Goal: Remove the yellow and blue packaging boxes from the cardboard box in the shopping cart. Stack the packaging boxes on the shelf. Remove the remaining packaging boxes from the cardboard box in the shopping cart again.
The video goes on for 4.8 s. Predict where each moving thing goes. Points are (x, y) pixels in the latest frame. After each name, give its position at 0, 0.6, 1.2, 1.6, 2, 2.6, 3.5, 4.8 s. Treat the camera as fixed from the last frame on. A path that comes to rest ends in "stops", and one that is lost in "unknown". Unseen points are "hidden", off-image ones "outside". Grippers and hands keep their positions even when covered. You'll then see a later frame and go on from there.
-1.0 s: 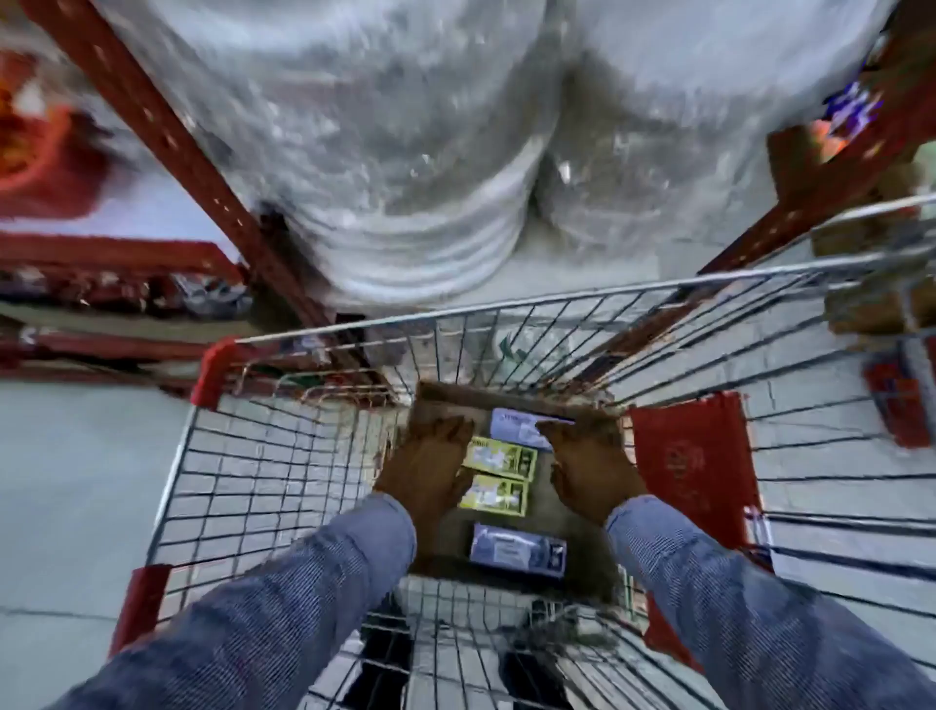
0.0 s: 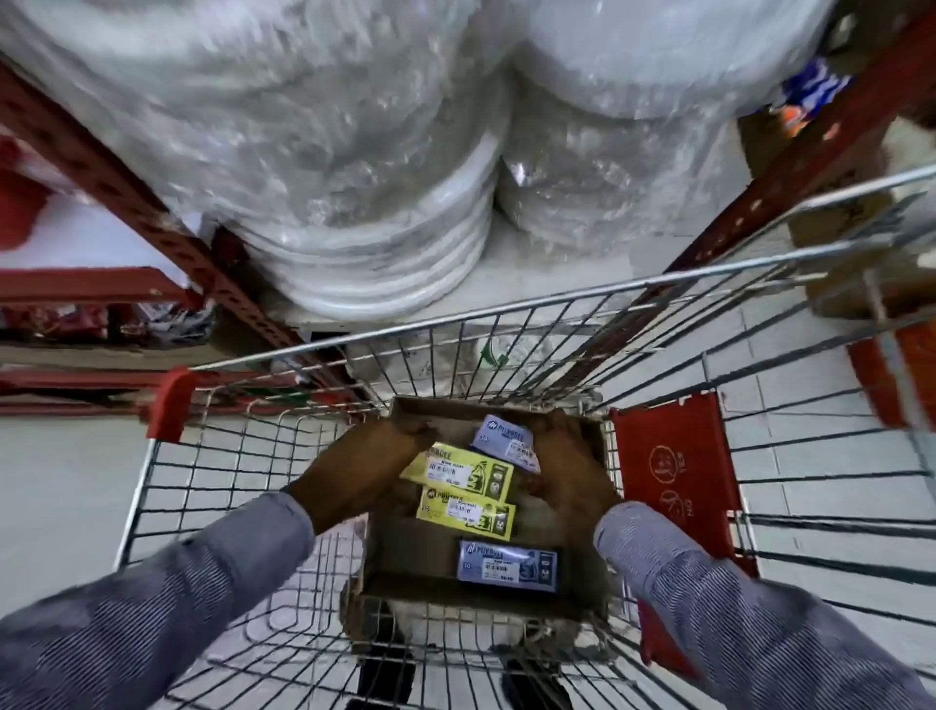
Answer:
yellow packaging box: (465, 512) (465, 512) (465, 512) (465, 512) (465, 512) (465, 512) (465, 512) (443, 434)
blue packaging box: (507, 565) (507, 565) (507, 565) (507, 565) (507, 565) (507, 565) (507, 565) (500, 506)

